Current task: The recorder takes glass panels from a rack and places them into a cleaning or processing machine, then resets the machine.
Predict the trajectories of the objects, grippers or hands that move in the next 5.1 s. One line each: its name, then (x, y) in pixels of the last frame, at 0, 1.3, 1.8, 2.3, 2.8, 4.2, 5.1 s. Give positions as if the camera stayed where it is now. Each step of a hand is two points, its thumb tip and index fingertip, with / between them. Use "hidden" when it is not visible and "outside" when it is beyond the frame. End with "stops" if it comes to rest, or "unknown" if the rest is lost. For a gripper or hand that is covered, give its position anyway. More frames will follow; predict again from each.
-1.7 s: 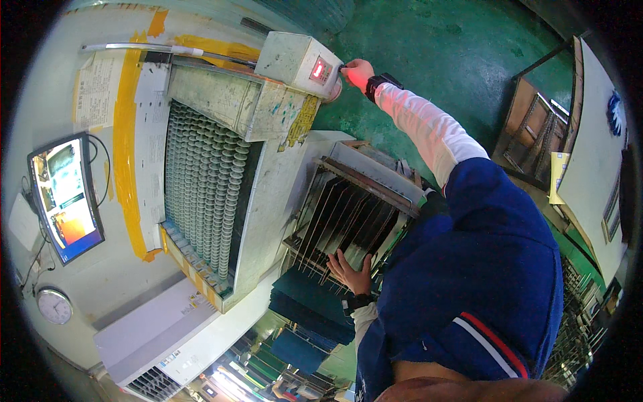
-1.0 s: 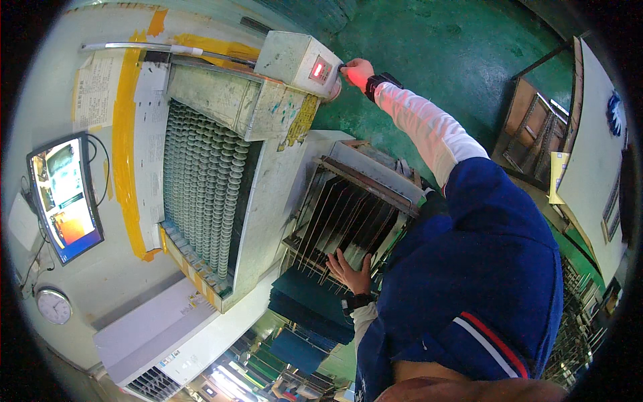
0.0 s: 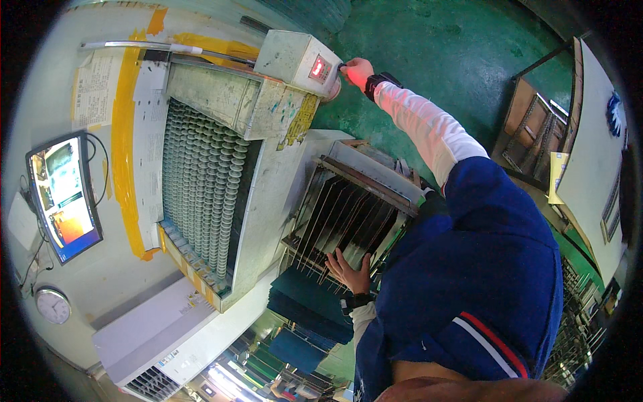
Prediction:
dark copper-edged panel: hidden hidden hidden hidden hidden (285, 236) (251, 266)
right hand: (342, 69)/(343, 70) (342, 69)/(344, 68) (342, 69)/(345, 67) (341, 80)/(344, 78) (342, 63)/(344, 66) (307, 201)/(310, 188) (242, 206)/(239, 205)

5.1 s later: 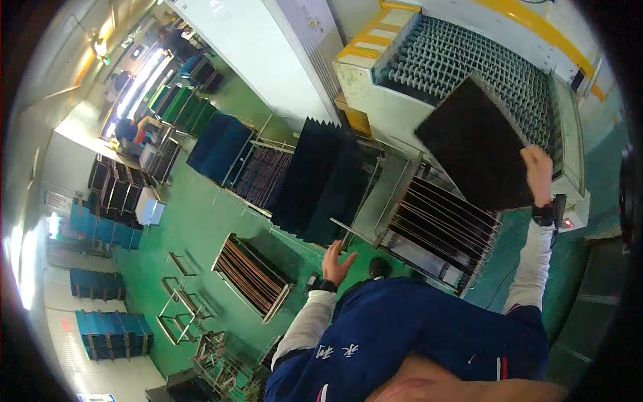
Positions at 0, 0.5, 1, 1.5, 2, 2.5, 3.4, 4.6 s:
dark copper-edged panel: (474, 146) (483, 90) (486, 56) (488, 57) (493, 51) stops
dark copper-edged panel: hidden hidden hidden hidden (436, 178) (443, 188) (475, 111) (492, 79)
left hand: (354, 256)/(339, 241) (329, 282)/(324, 282) (336, 278)/(333, 279) (340, 294)/(337, 296) (348, 280)/(339, 281) (352, 267)/(345, 269) (348, 271)/(347, 274) (348, 278)/(345, 281)
right hand: (524, 155)/(523, 151) (507, 122)/(506, 125) (478, 88)/(480, 81) (477, 77)/(485, 70) (447, 180)/(445, 173) (453, 191)/(455, 190) (511, 154)/(510, 144) (477, 102)/(482, 90)

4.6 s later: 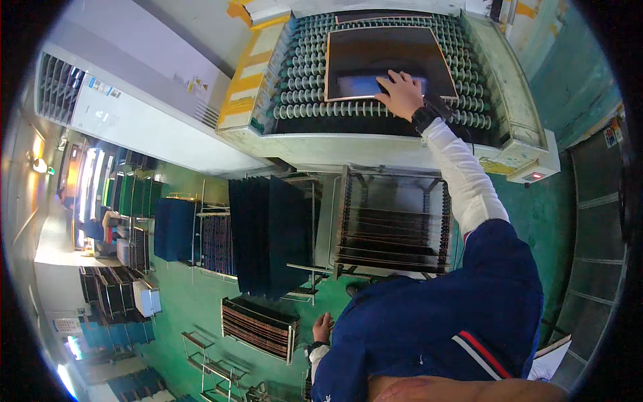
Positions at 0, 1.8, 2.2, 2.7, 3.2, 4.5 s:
dark copper-edged panel: (387, 62) (387, 28) stops
dark copper-edged panel: hidden (403, 126) (400, 129) (394, 116) (398, 109) (405, 75)
left hand: (328, 315)/(329, 315) (325, 290)/(327, 290) (322, 289)/(324, 290) (322, 288)/(323, 289) (322, 292)/(321, 291) (323, 286)/(322, 287)
right hand: (379, 97)/(381, 79) (463, 151)/(461, 148) (444, 171)/(442, 175) (422, 161)/(415, 168) (423, 149)/(416, 155) (515, 190)/(512, 194)

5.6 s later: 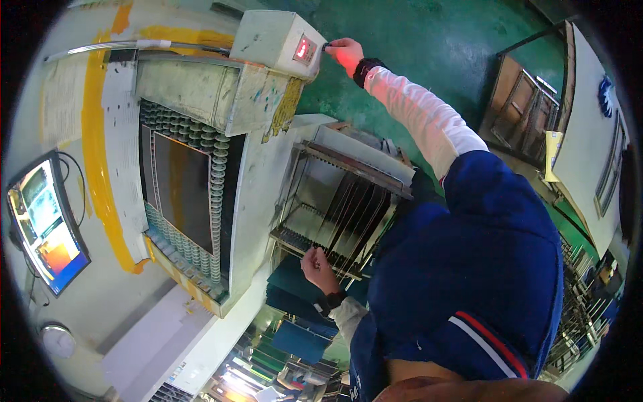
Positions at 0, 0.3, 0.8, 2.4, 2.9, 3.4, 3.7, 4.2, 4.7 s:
dark copper-edged panel: hidden hidden hidden (289, 300) (270, 353) (225, 272) (222, 299) (207, 292) (198, 286)
left hand: (320, 252)/(315, 250) (320, 240)/(311, 236) (320, 236)/(315, 233) (396, 280)/(400, 276) (384, 275)/(388, 270) (393, 277)/(398, 273) (399, 277)/(401, 274) (395, 277)/(398, 276) (392, 276)/(395, 273)
right hand: (326, 49)/(330, 46) (325, 51)/(330, 48) (324, 52)/(328, 49) (319, 227)/(320, 220) (258, 253)/(259, 249) (259, 172)/(261, 172) (250, 209)/(255, 210) (236, 208)/(241, 212) (234, 207)/(240, 213)

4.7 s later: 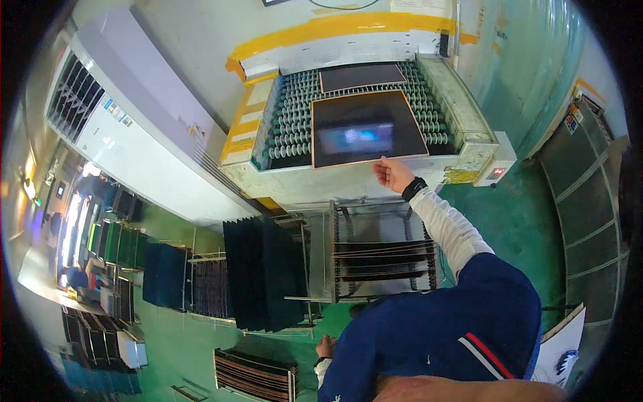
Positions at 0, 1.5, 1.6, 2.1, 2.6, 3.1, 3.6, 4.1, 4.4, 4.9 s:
dark copper-edged panel: (366, 128) (354, 81) stops
dark copper-edged panel: hidden (364, 244) (364, 244) (359, 252) (348, 215) (375, 181) (374, 159) (381, 135) (382, 130) (377, 125)
left hand: (328, 336)/(329, 337) (332, 337)/(333, 341) (331, 339)/(335, 343) (336, 346)/(336, 347) (337, 343)/(335, 343) (328, 335)/(329, 334) (325, 335)/(322, 334) stops
right hand: (384, 158)/(376, 165) (375, 240)/(382, 239) (377, 241)/(382, 239) (380, 241)/(387, 242) (417, 182)/(417, 179) (414, 198)/(412, 203) (381, 201)/(372, 213) (379, 185)/(372, 195) (380, 182)/(373, 192) (381, 175)/(373, 185)

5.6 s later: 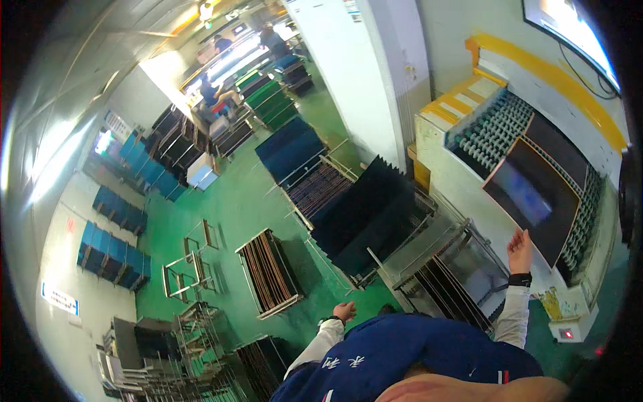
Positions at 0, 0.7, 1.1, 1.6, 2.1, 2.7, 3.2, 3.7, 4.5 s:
dark copper-edged panel: (532, 199) (512, 190) stops
left hand: (353, 301)/(354, 303) (352, 307)/(354, 310) (347, 305)/(349, 309) (337, 311)/(339, 314) (338, 302)/(339, 305) (339, 300)/(341, 303) (354, 306)/(355, 311) (356, 309)/(356, 313) (360, 303)/(360, 306)
right hand: (528, 232)/(520, 232) (459, 284)/(464, 288) (466, 276)/(473, 289) (468, 273)/(474, 287) (467, 276)/(474, 286) (467, 273)/(477, 283) (461, 275)/(470, 287) stops

